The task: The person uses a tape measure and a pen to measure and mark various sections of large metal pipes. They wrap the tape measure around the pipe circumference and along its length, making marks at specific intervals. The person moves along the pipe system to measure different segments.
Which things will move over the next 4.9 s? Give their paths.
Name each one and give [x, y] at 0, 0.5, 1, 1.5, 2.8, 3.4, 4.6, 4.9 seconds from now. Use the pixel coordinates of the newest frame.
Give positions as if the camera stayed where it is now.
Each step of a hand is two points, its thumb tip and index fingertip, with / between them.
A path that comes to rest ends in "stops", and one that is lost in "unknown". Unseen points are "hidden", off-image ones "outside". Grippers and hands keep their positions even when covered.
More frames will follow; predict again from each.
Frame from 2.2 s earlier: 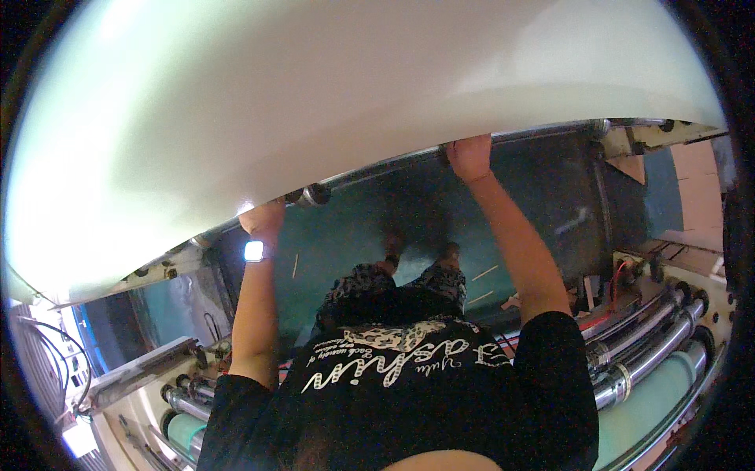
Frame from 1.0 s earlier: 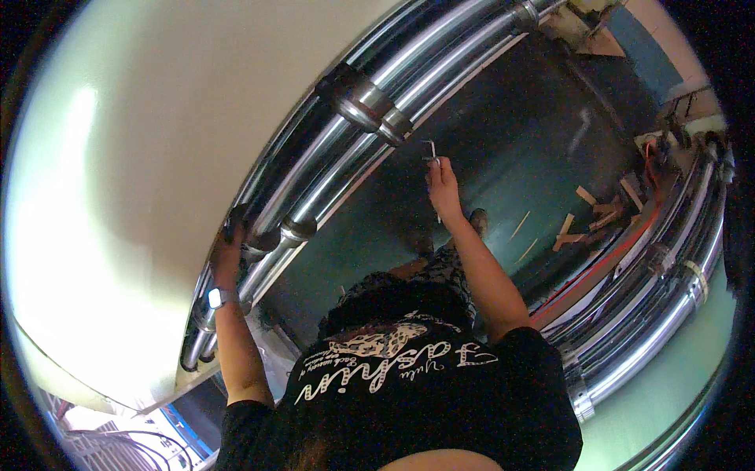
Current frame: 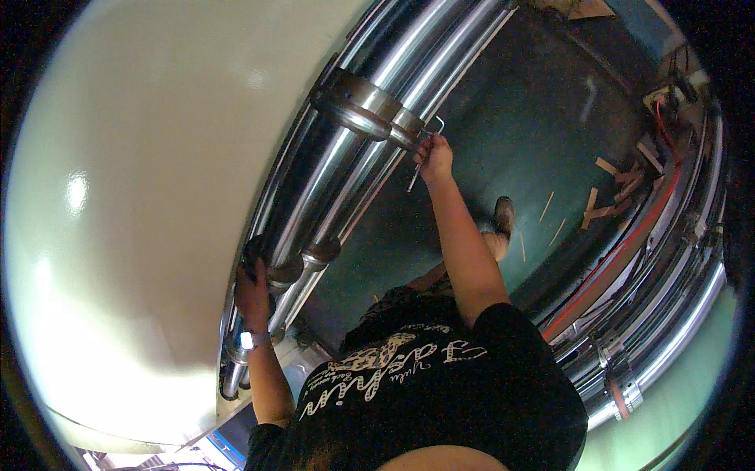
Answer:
metal hex key: [425, 155] [427, 160] [432, 158] [448, 143] [389, 158] [440, 156] [353, 178] [366, 185]
tape measure: [252, 253] [254, 252] [256, 253] hidden hidden [297, 314] [400, 278] [405, 275]
left hand: [260, 261]/[244, 261] [260, 263]/[241, 263] [260, 264]/[241, 259] [267, 265]/[255, 259] [270, 272]/[262, 268] [275, 289]/[270, 286] [405, 275]/[396, 272] [411, 271]/[403, 270]
right hand: [437, 133]/[430, 138] [441, 133]/[433, 139] [435, 136]/[429, 142] [430, 140]/[439, 140] [388, 154]/[383, 161] [423, 130]/[428, 136] [353, 109]/[346, 126] [355, 110]/[353, 133]

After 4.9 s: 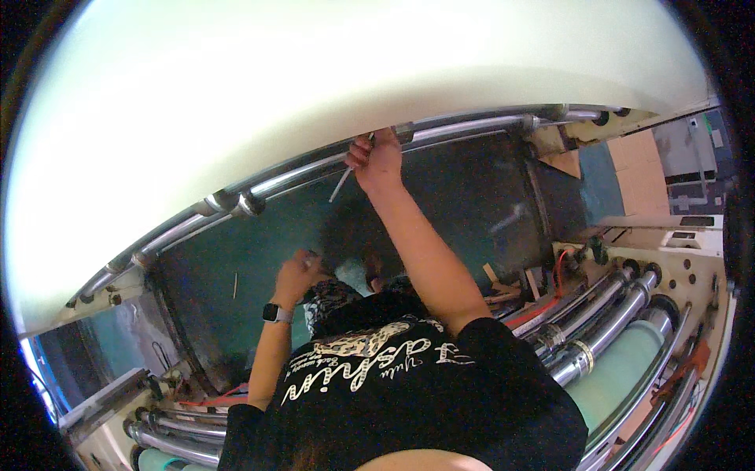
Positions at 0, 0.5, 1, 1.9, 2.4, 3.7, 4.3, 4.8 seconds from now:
metal hex key: [348, 173] [362, 178] [424, 128] [417, 130] [429, 131] [296, 252] [420, 165] [429, 163]
tape measure: [310, 261] [284, 276] [301, 266] [311, 278] [313, 269] [306, 288] [203, 231] [196, 235]
left hand: [319, 261]/[309, 257] [291, 273]/[281, 271] [309, 265]/[301, 261] [319, 275]/[313, 276] [324, 271]/[315, 266] [316, 264]/[307, 232] [214, 203]/[214, 198] [210, 209]/[213, 203]
right hand: [385, 119]/[370, 132] [384, 127]/[379, 138] [412, 128]/[421, 119] [412, 133]/[415, 130] [422, 127]/[425, 116] [304, 281]/[298, 265] [409, 130]/[411, 129] [427, 121]/[430, 125]

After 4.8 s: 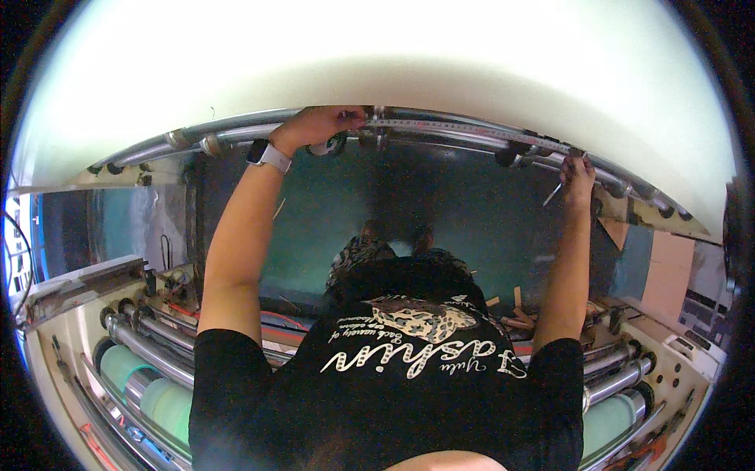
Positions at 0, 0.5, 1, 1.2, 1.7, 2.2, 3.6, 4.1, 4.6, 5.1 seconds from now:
metal hex key: [559, 185] [571, 184] [575, 183] [576, 185] [575, 184] [573, 185] [573, 185] [577, 191] [497, 178] [500, 173]
tape measure: [327, 142] [338, 142] [344, 141] [346, 141] [347, 140] [348, 141] [344, 140] [337, 141] [324, 137] [315, 137]
left hand: [362, 124]/[362, 119] [366, 113]/[362, 105] [370, 109]/[368, 104] [375, 110]/[370, 94] [372, 104]/[370, 95] [375, 106]/[373, 90] [375, 100]/[376, 87] [368, 110]/[365, 94] [348, 115]/[338, 119] [343, 114]/[330, 125]
right hand: [573, 152]/[573, 156] [584, 152]/[584, 156] [590, 154]/[588, 156] [592, 154]/[590, 158] [593, 155]/[591, 161] [593, 154]/[591, 161] [591, 158]/[588, 161] [595, 170]/[592, 172] [524, 155]/[511, 153] [526, 151]/[512, 153]

